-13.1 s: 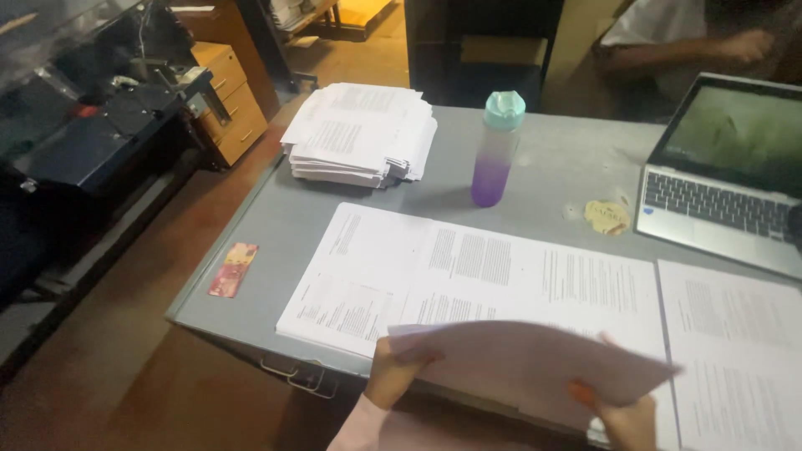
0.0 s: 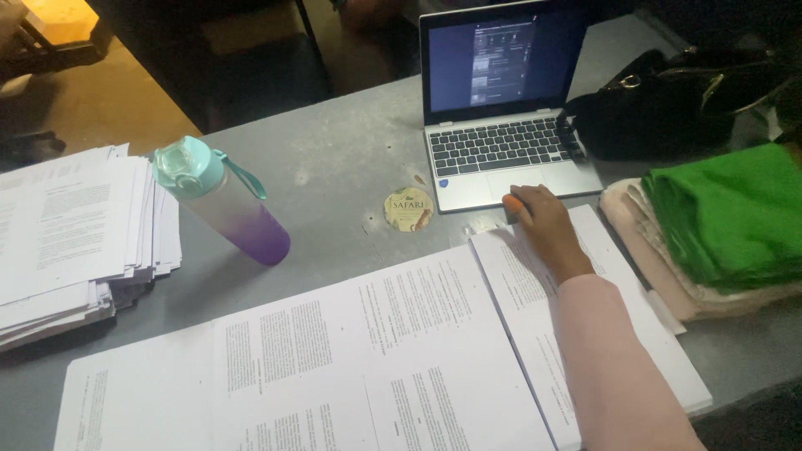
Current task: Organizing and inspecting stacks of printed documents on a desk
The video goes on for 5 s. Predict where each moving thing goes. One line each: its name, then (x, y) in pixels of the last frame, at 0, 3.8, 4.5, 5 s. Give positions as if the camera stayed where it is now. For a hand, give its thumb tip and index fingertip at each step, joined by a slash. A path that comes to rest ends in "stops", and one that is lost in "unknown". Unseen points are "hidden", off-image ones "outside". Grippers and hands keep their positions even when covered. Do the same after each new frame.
right hand: (512, 200)/(510, 189) (507, 193)/(516, 181) (568, 181)/(564, 169) (670, 413)/(656, 402)

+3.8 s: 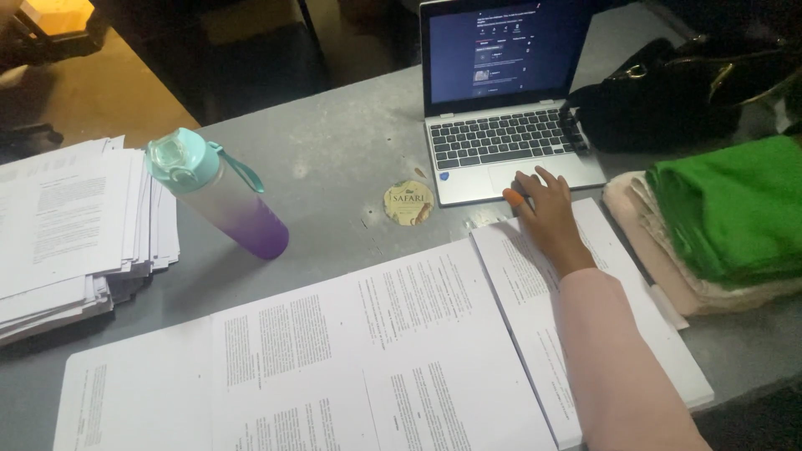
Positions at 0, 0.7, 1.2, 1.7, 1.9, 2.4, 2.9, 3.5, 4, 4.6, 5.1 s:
set of printed sheets: (589, 313) (589, 313) (589, 313) (589, 313) (589, 313) (584, 325) (586, 340) (449, 374) (439, 377) (447, 368) (446, 371)
right hand: (508, 189)/(517, 177) (570, 177)/(567, 165) (671, 414)/(658, 402) (578, 438)/(587, 401) (567, 439)/(572, 397) (585, 427)/(575, 406) (606, 435)/(610, 421) outside outside (517, 233)/(516, 217) (498, 201)/(521, 172)

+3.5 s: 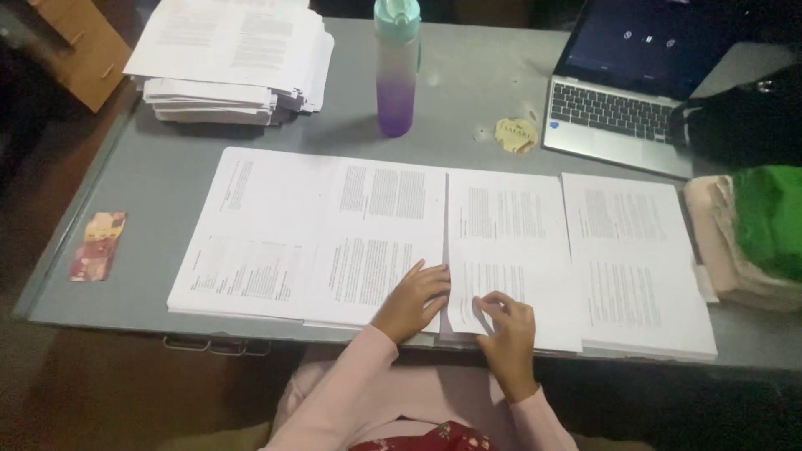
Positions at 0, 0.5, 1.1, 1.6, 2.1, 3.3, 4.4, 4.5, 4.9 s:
set of printed sheets: (511, 257) (506, 252) (513, 250) (504, 260) (505, 256) (515, 248) (364, 245) (368, 245) (316, 204)
left hand: (447, 299)/(458, 290) (442, 291)/(454, 252) (444, 293)/(465, 288) (437, 292)/(457, 296) (436, 290)/(460, 293) (389, 274)/(390, 256) (307, 295)/(298, 264) (293, 289)/(287, 257) (183, 274)/(166, 253)
right hand: (485, 334)/(473, 302) (478, 309)/(476, 295) (621, 155)/(619, 149) (603, 142)/(630, 126) (633, 140)/(640, 131) (497, 292)/(498, 271) (325, 302)/(328, 282) (323, 309)/(320, 281) (253, 267)/(257, 252)

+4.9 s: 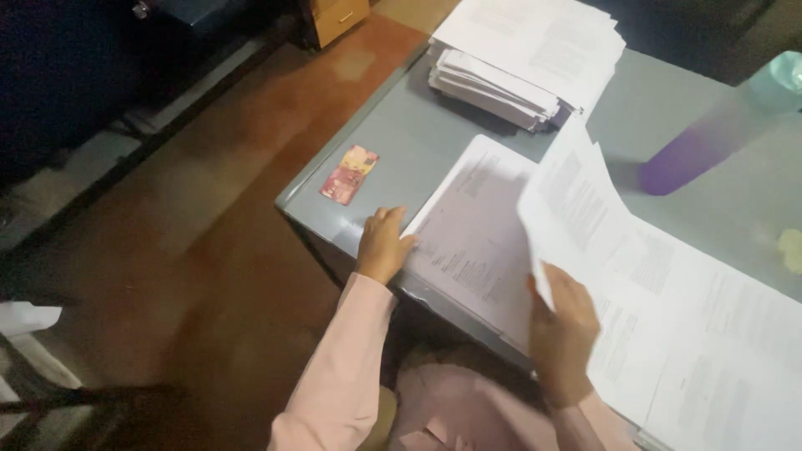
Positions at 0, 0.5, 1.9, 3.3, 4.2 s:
set of printed sheets: (589, 244) (484, 218) (491, 222) (672, 407) (643, 389)
left hand: (419, 238)/(412, 213) (405, 235)/(406, 225) (419, 230)/(415, 239) (576, 349)/(565, 332) (548, 322)/(520, 300)
right hand: (533, 283)/(534, 267) (421, 257)/(426, 246) (441, 236)/(458, 244) outside outside/(763, 450)

